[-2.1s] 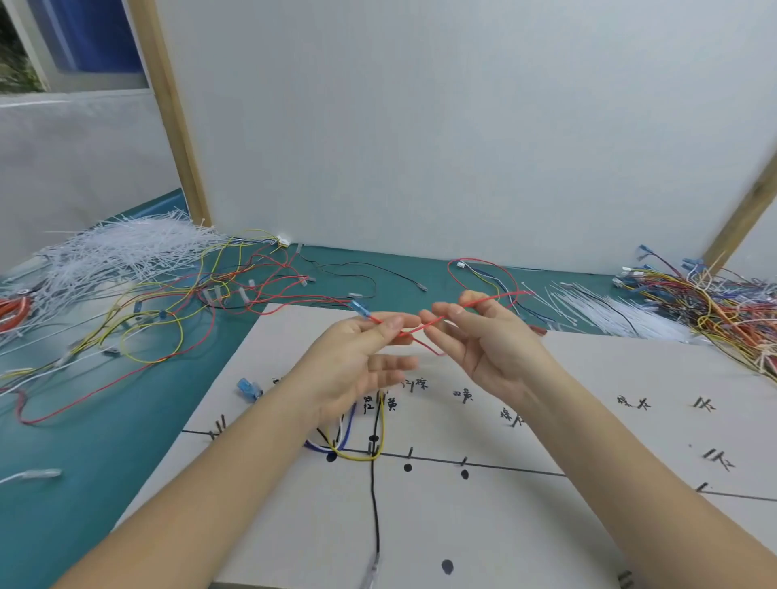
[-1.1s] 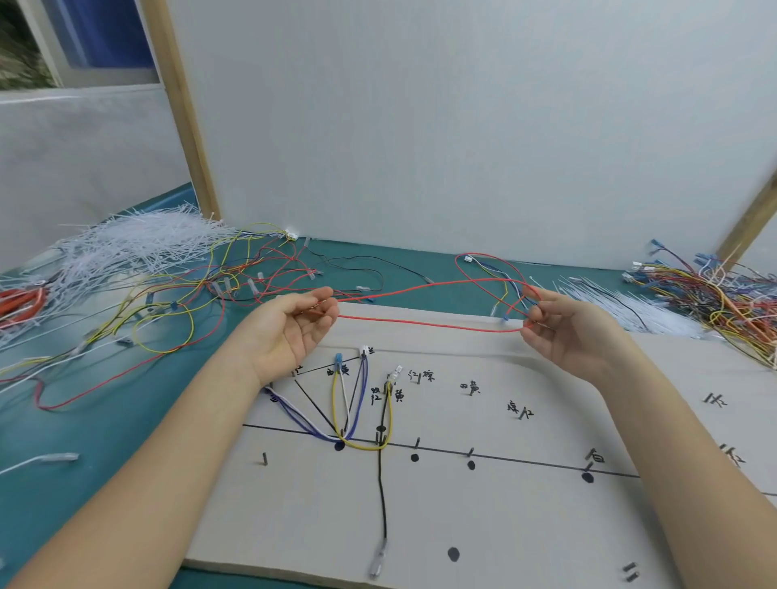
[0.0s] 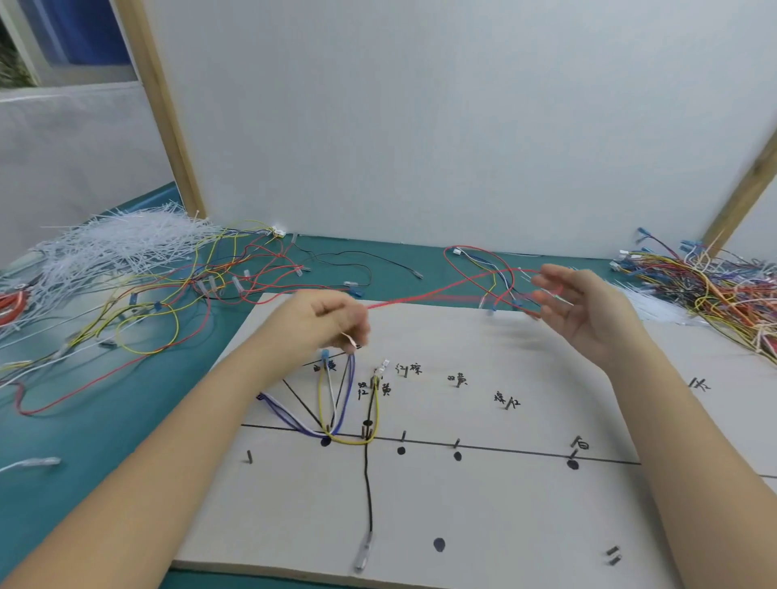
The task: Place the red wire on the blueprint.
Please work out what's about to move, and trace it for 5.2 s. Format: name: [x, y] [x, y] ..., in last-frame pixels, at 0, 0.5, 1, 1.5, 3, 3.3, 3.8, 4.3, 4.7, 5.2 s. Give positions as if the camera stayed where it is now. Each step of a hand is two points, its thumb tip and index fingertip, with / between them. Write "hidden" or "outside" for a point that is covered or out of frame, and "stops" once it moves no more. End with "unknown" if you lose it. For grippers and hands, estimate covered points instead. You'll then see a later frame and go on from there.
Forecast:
red wire with blue and red terminals: [474, 279] [458, 326] [486, 347] [475, 393] [422, 443] [454, 446] [475, 461] [480, 453] [480, 454] [479, 446]
left hand: [361, 311]/[367, 328] [320, 310]/[340, 278] [319, 358]/[352, 328] [212, 391]/[241, 371] [385, 429]/[399, 426] [418, 444]/[420, 442] [425, 436]/[428, 441] [428, 436]/[429, 445] stops
right hand: [551, 275]/[540, 268] [525, 308]/[514, 291] [376, 369]/[360, 360] [324, 421]/[312, 415] [456, 442]/[430, 446] [480, 445]/[438, 420] [524, 417]/[490, 410] [586, 384]/[535, 375] [578, 460]/[557, 417] [583, 442]/[583, 446]

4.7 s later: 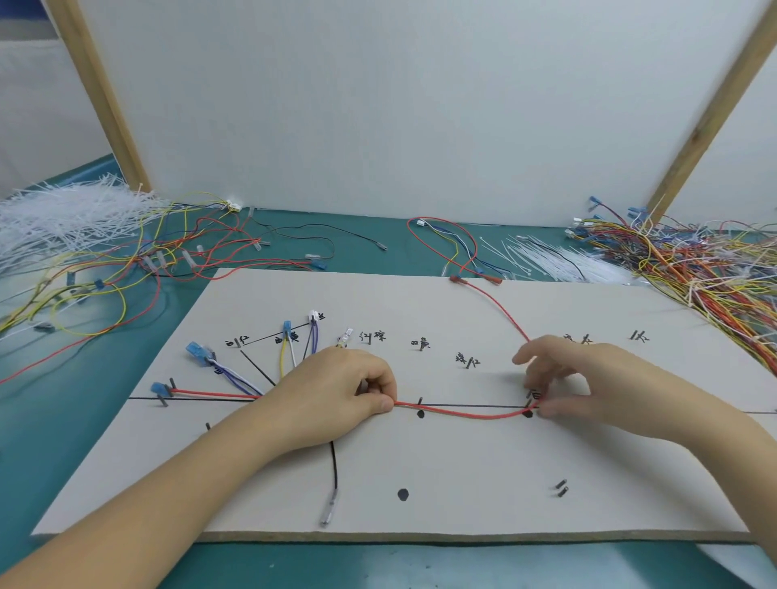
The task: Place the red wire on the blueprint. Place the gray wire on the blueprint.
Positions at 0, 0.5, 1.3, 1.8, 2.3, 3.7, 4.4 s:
red wire with blue and red terminals: [443, 412] [442, 405] [441, 409] [441, 408] [441, 411] [421, 415] [421, 415]
red and gray branched wire: [261, 260] [261, 260] [261, 260] [261, 260] [261, 260] [312, 221] [387, 279]
left hand: [392, 397]/[393, 405] [391, 398]/[393, 409] [409, 401]/[411, 398] [416, 392]/[412, 392] [420, 401]/[414, 388] [339, 235]/[340, 245] [351, 290]/[354, 268]
right hand: [533, 410]/[513, 371] [538, 393]/[536, 396] [529, 403]/[537, 391] [532, 398]/[543, 394] [496, 392]/[500, 379] [433, 306]/[425, 276] [455, 269]/[440, 246]

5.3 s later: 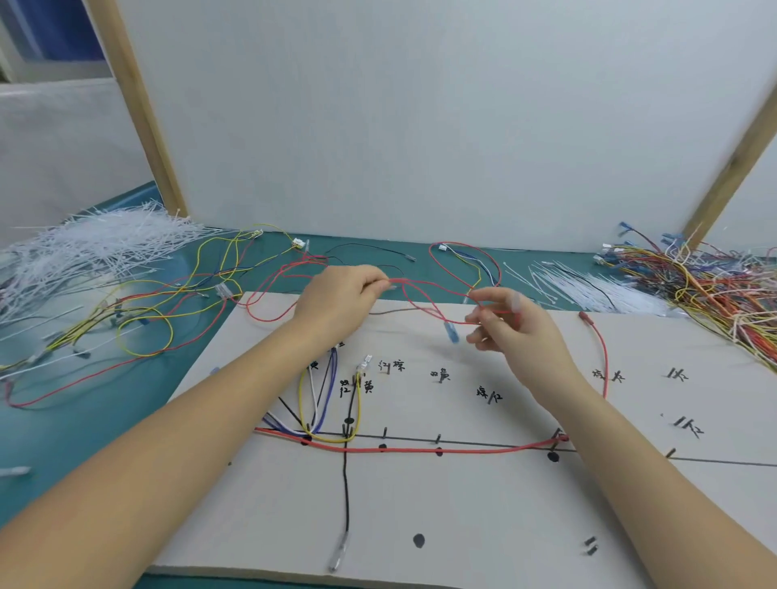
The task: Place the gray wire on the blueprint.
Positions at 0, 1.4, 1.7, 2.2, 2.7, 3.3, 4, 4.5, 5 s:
red and gray branched wire: [427, 300] [525, 248] [479, 360] [479, 304] [497, 247] [542, 264] [565, 277] [442, 274] [452, 248]
thin red wire with clear terminals: [273, 310] [371, 288] [382, 309] [373, 298] [394, 306] [324, 305] [403, 315] [412, 319] [400, 313]
left hand: [383, 277]/[386, 289] [347, 281]/[351, 283] [358, 285]/[363, 289] [343, 284]/[357, 282] [347, 285]/[348, 245] [442, 304]/[438, 256] [400, 288]/[411, 285] [417, 279]/[425, 282] [399, 280]/[409, 278]
right hand: [482, 311]/[469, 294] [675, 223]/[672, 214] [489, 293]/[487, 294] [487, 310]/[482, 314] [538, 279]/[529, 289] [560, 257]/[553, 263] [596, 271]/[598, 283] [452, 283]/[455, 278] [473, 254]/[461, 255]

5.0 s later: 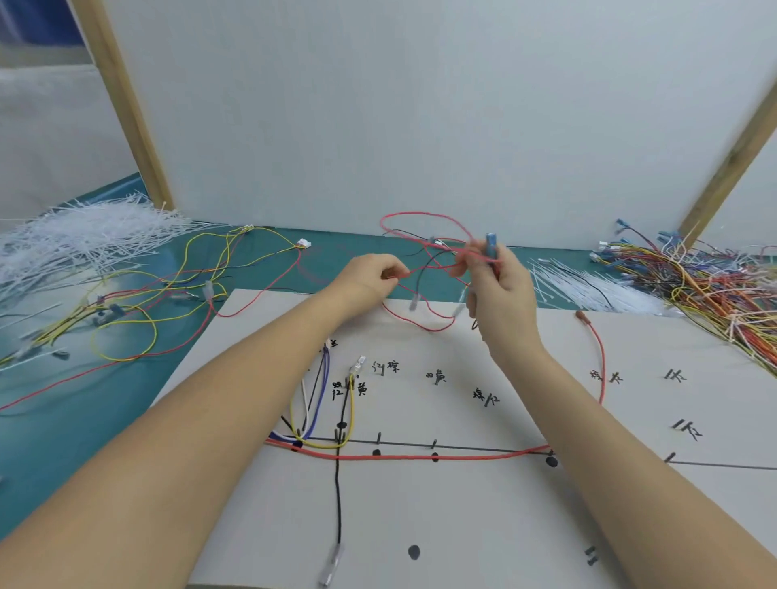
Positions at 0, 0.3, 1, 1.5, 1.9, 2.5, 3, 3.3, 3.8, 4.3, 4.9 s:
red and gray branched wire: [449, 247] [543, 246] [419, 318] [460, 297] [586, 241] [588, 238] [460, 319] [444, 363] [444, 387] [465, 305] [438, 338]
thin red wire with clear terminals: [395, 312] [386, 308] [383, 319] [389, 303] [367, 291] [360, 264] stops
left hand: [394, 277]/[404, 275] [391, 293]/[395, 276] [390, 285]/[394, 289] [383, 286]/[384, 291] [344, 271]/[354, 263] [400, 296]/[408, 284] [374, 235]/[406, 220] [417, 307]/[436, 297] [323, 279]/[339, 256] [361, 265]/[368, 258] [435, 294]/[423, 308]
right hand: [470, 252]/[459, 254] [528, 256]/[520, 262] [412, 325]/[425, 322] [470, 295]/[472, 307] [561, 243]/[570, 249] [570, 243]/[574, 248] [468, 301]/[456, 250] [445, 329]/[441, 257] [456, 377]/[464, 263] [491, 273]/[459, 290] [439, 297]/[432, 296]

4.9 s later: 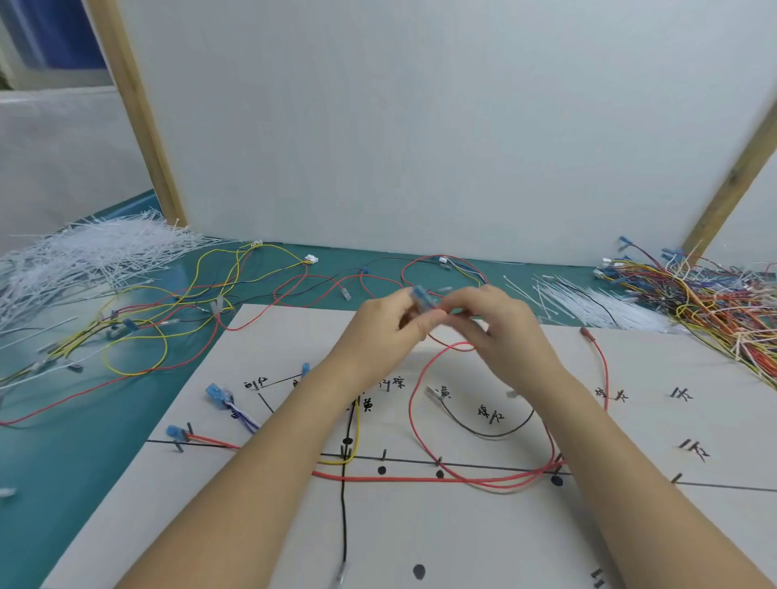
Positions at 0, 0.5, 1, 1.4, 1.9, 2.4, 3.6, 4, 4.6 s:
red and gray branched wire: [443, 355] [457, 311] [459, 308] [449, 340] [462, 333] [468, 314] [535, 356] [444, 323] [453, 299]
left hand: [440, 311]/[428, 324] [416, 267]/[415, 290] [352, 259]/[358, 280] [349, 291]/[347, 315] [371, 285]/[378, 303] [358, 293]/[379, 283] [424, 328]/[433, 312] [417, 313]/[415, 317] [388, 277]/[388, 280]
right hand: [444, 314]/[437, 313] [468, 316]/[463, 310] [488, 321]/[487, 316] [494, 349]/[484, 347] [459, 317]/[452, 312] [477, 299]/[481, 269] [433, 330]/[424, 331] [451, 307]/[446, 312] [461, 309]/[458, 334]

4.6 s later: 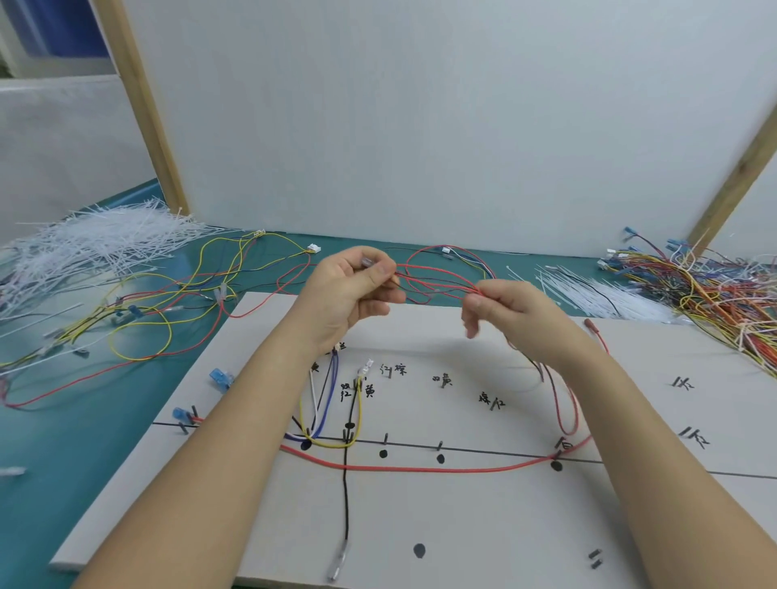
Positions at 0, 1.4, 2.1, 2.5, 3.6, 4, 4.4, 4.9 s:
red and gray branched wire: [455, 287] [360, 543] [431, 499] [441, 481] [413, 515] [408, 495] [413, 492] [415, 489]
left hand: [391, 264]/[390, 267] [244, 447]/[235, 448] [226, 455]/[242, 467] [267, 462]/[258, 472] [319, 435]/[328, 429] [338, 430]/[337, 426] [339, 429]/[357, 415] [342, 437]/[381, 405]
right hand: [464, 297]/[460, 322] [262, 461]/[254, 459] [343, 443]/[331, 460] [413, 447]/[397, 474] [411, 495]/[399, 499] [402, 517]/[394, 510] [418, 486]/[408, 488] [419, 490]/[412, 491]

